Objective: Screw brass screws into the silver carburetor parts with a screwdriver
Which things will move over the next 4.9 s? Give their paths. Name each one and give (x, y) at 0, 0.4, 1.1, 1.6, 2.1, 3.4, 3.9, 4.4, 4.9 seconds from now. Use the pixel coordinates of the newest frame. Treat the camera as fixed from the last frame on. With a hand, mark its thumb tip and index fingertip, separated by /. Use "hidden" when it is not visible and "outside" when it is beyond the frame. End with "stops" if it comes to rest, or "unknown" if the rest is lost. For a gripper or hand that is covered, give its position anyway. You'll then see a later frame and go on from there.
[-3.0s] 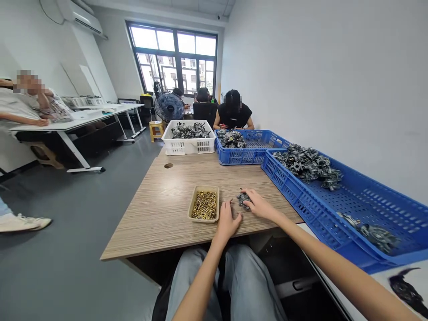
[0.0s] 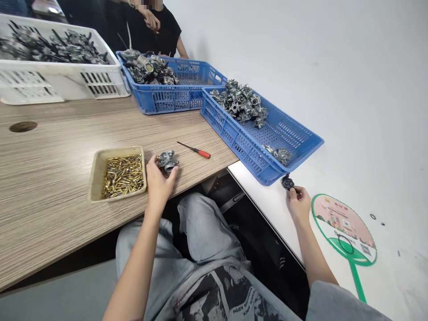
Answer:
red-handled screwdriver: (196, 150) (196, 150) (199, 153) (204, 153) (207, 153) (223, 155) (190, 190) stops
left hand: (176, 168)/(158, 154) (168, 169)/(158, 155) (172, 166)/(163, 156) (170, 163)/(165, 166) (170, 163)/(163, 162) (188, 186)/(185, 186) (182, 190)/(181, 186) stops
right hand: (291, 188)/(292, 188) (259, 184)/(257, 180) (206, 157)/(205, 159) (212, 151)/(210, 159) (217, 153)/(209, 156) (223, 143)/(221, 150) (184, 202)/(173, 190) stops

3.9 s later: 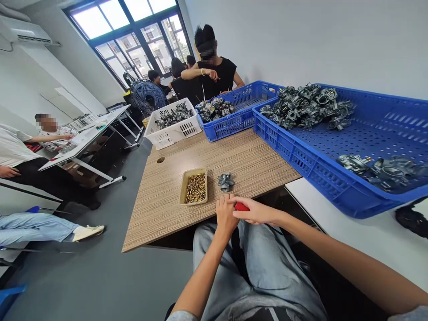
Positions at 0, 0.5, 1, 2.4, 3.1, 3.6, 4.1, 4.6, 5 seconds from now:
red-handled screwdriver: (237, 205) (236, 208) (237, 207) (237, 210) (239, 208) (239, 208) (241, 195) (259, 168) (257, 174)
left hand: (236, 203)/(235, 199) (235, 202)/(234, 200) (234, 202)/(233, 200) (234, 202)/(233, 200) (235, 202)/(233, 200) (235, 203)/(233, 200) (238, 202)/(234, 199) (234, 183)/(224, 171) (231, 184)/(225, 171)
right hand: (231, 215)/(225, 202) (232, 219)/(224, 206) (233, 217)/(225, 204) (234, 221)/(225, 207) (236, 217)/(229, 209) (236, 219)/(229, 210) (234, 202)/(241, 206) (263, 160)/(263, 166) (259, 164)/(265, 175)

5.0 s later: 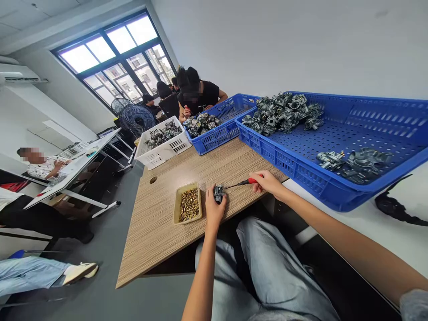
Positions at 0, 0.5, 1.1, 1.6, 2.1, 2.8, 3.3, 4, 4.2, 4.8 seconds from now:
right hand: (245, 173)/(253, 182) (245, 174)/(250, 183) (244, 175)/(251, 184) (244, 180)/(249, 184) (245, 177)/(251, 185) (245, 182)/(249, 185) (245, 180)/(251, 185) stops

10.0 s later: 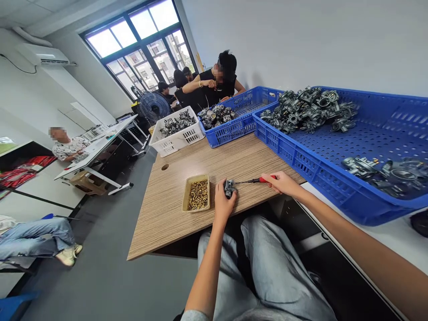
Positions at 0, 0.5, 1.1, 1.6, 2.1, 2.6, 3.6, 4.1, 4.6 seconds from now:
red-handled screwdriver: (255, 180) (256, 179) (255, 179) (256, 179) (257, 178) (256, 178) (259, 173) (258, 174) (258, 178)
right hand: (260, 174)/(269, 186) (259, 178)/(263, 178) (262, 181)/(265, 178) (261, 179)/(267, 182) (261, 177)/(268, 181) (262, 175)/(269, 179) (266, 168)/(273, 173) (265, 169)/(270, 175) (262, 176)/(264, 180)

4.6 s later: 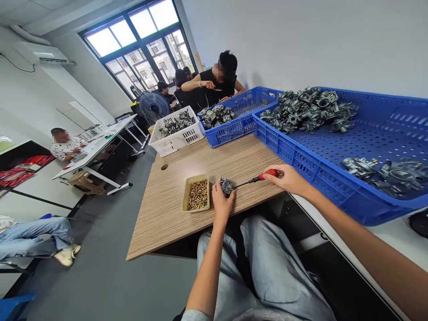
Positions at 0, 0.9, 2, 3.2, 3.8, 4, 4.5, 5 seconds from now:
red-handled screwdriver: (257, 178) (248, 185) (245, 189) (249, 184) stops
right hand: (261, 176)/(264, 180) (252, 188)/(258, 190) (253, 192)/(252, 193) (253, 182)/(264, 187) (253, 183)/(263, 187) (253, 183)/(263, 188) (253, 187)/(260, 188) (254, 184)/(265, 188)

